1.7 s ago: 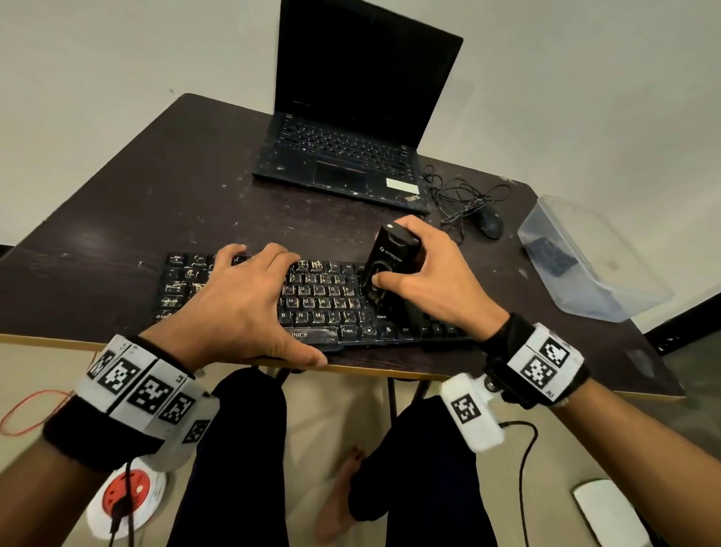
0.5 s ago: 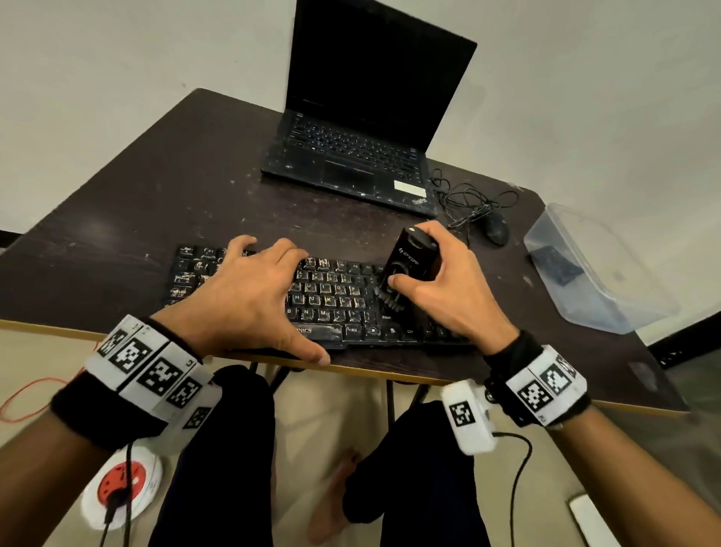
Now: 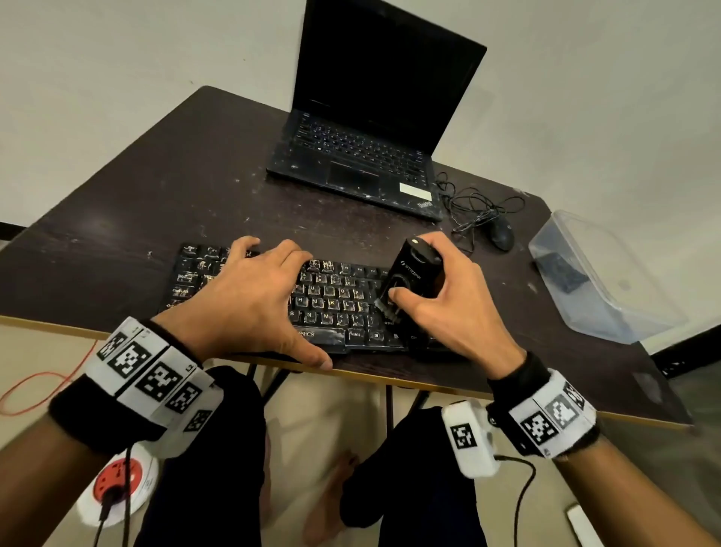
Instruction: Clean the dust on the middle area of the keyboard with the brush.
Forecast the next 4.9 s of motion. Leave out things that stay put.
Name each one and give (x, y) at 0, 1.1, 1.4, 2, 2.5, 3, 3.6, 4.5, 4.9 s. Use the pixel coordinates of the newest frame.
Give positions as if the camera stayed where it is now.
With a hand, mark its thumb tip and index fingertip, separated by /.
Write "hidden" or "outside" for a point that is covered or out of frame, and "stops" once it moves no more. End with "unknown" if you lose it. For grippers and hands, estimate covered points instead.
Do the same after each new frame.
black cleaning brush: (410, 277) (418, 307) (426, 299) (406, 299) (407, 299) (403, 284) (401, 270) (394, 272) (389, 298)
right hand: (393, 297)/(404, 262) (393, 316)/(416, 286) (402, 309)/(428, 275) (386, 309)/(406, 276) (389, 310)/(406, 275) (384, 293)/(407, 261) (381, 281)/(402, 250) (375, 282)/(396, 251) (370, 305)/(391, 274)

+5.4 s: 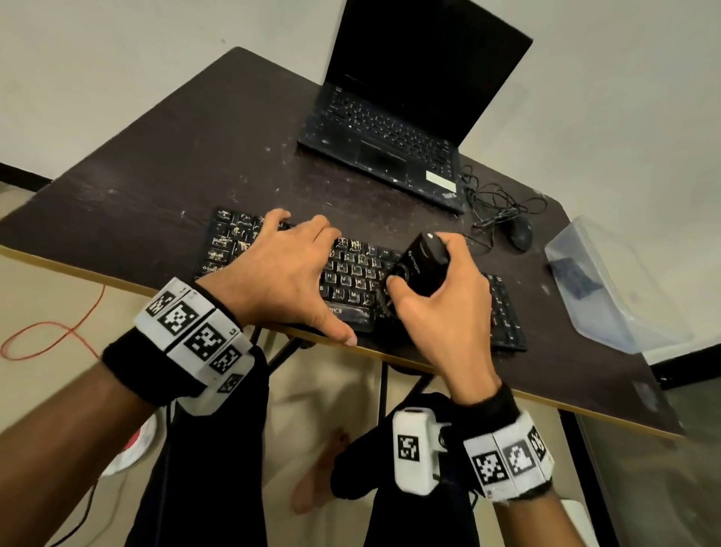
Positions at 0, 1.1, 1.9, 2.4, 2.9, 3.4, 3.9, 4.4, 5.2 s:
black cleaning brush: (416, 271) (413, 270) (423, 285) (423, 284) (426, 262) (419, 266) (410, 267) (412, 257) (409, 232)
right hand: (395, 279)/(421, 252) (392, 278)/(419, 249) (396, 297)/(425, 265) (398, 295)/(427, 265) (403, 274)/(427, 244) (403, 286)/(412, 247) (402, 288)/(399, 245) (397, 274)/(394, 227) (397, 247)/(399, 207)

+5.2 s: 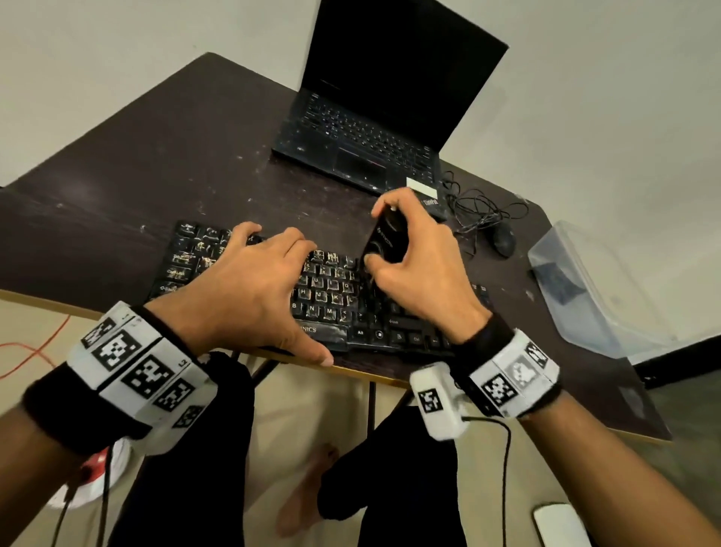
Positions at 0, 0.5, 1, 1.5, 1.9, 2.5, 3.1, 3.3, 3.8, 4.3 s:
black cleaning brush: (386, 242) (387, 241) (382, 237) (376, 257) (387, 241) (378, 235) (366, 236) (367, 228) (363, 228) (352, 226)
right hand: (374, 258)/(375, 216) (373, 261)/(375, 218) (369, 256)/(367, 215) (363, 274)/(367, 234) (367, 257)/(382, 220) (363, 249)/(371, 213) (348, 249)/(356, 214) (349, 241)/(358, 206) (353, 244)/(350, 210) (347, 241)/(337, 211)

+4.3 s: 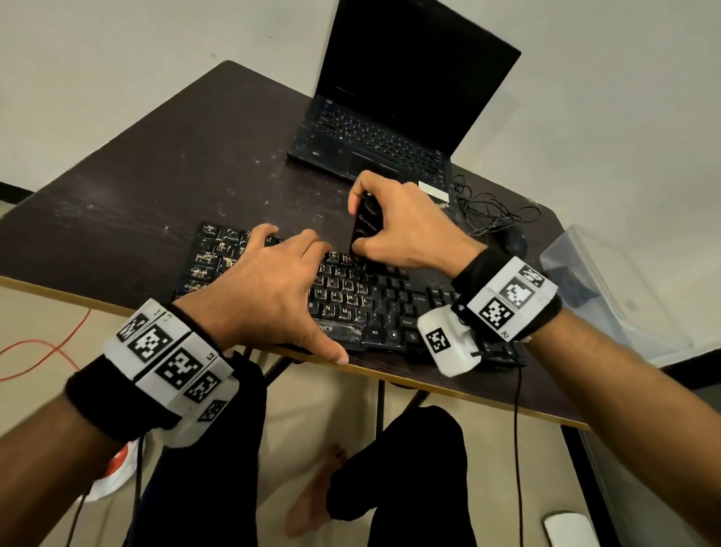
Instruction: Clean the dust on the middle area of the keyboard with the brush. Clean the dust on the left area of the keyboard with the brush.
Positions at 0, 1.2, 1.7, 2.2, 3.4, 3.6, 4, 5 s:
black cleaning brush: (367, 228) (382, 230) (402, 247) (408, 266) (376, 299) (379, 281) (372, 295) (366, 272)
left hand: (352, 361)/(331, 253) (353, 360)/(333, 250) (352, 361)/(332, 251) (350, 359)/(331, 251) (350, 357)/(329, 251) (350, 361)/(332, 253) (350, 359)/(330, 250) (330, 371)/(335, 242)
right hand: (362, 243)/(353, 213) (374, 244)/(373, 213) (388, 259)/(394, 229) (390, 283)/(397, 250) (364, 312)/(362, 274) (365, 296)/(367, 259) (358, 310)/(360, 272) (354, 293)/(373, 237)

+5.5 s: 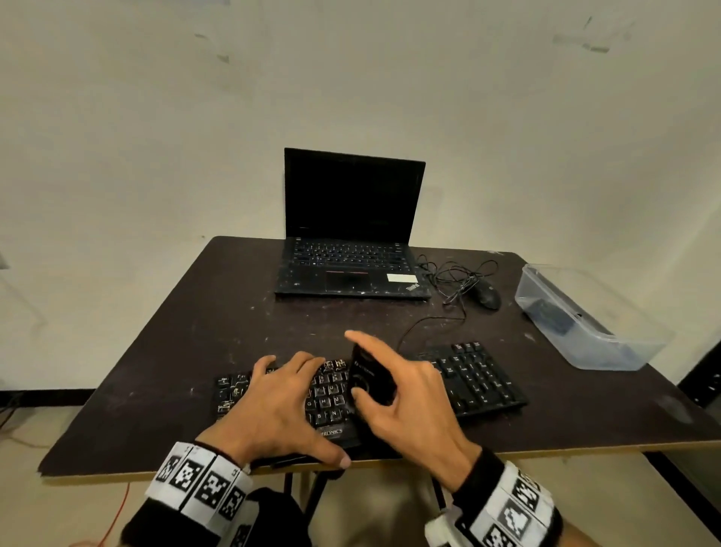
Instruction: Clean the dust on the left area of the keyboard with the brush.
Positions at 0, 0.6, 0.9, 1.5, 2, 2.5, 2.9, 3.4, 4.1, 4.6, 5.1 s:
black cleaning brush: (371, 380) (369, 396) (364, 388) (371, 374) (364, 369) (357, 371) (360, 337) (356, 342) (358, 345) (348, 331) (343, 345)
right hand: (355, 391)/(349, 325) (353, 412)/(344, 348) (355, 403)/(341, 351) (365, 388)/(352, 345) (362, 383)/(343, 343) (355, 379)/(335, 342) (356, 354)/(340, 316) (348, 359)/(335, 319) (351, 357)/(344, 316) (341, 346)/(337, 306) (337, 360)/(329, 321)

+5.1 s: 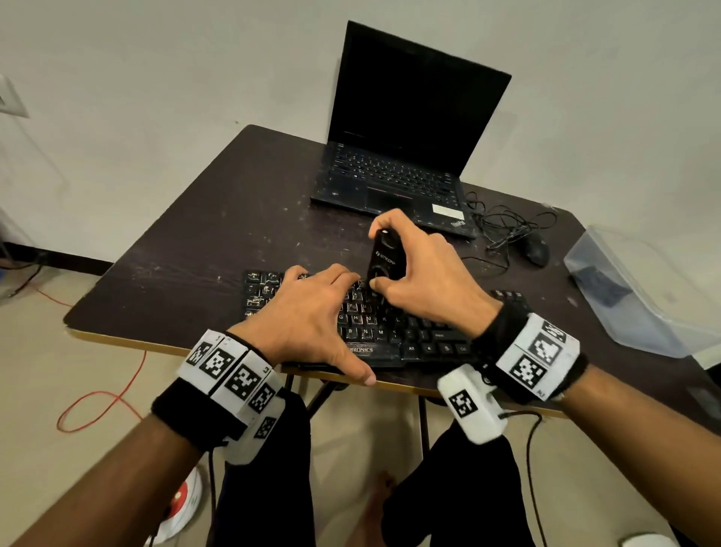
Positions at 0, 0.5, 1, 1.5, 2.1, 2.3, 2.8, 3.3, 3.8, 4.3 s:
black cleaning brush: (386, 265) (386, 248) (383, 253) (387, 257) (366, 255) (374, 246) (369, 244) (363, 252) (374, 248) (364, 249)
left hand: (377, 383)/(360, 279) (378, 380)/(360, 279) (378, 382)/(359, 280) (378, 379)/(359, 271) (307, 376)/(292, 271) (314, 373)/(291, 267) stops
right hand: (376, 279)/(376, 236) (380, 263)/(379, 221) (375, 266)/(373, 224) (377, 272)/(376, 229) (359, 270)/(356, 226) (366, 263)/(366, 220) (361, 262)/(361, 219) (355, 267)/(355, 224) (367, 268)/(360, 225) (354, 276)/(345, 231)

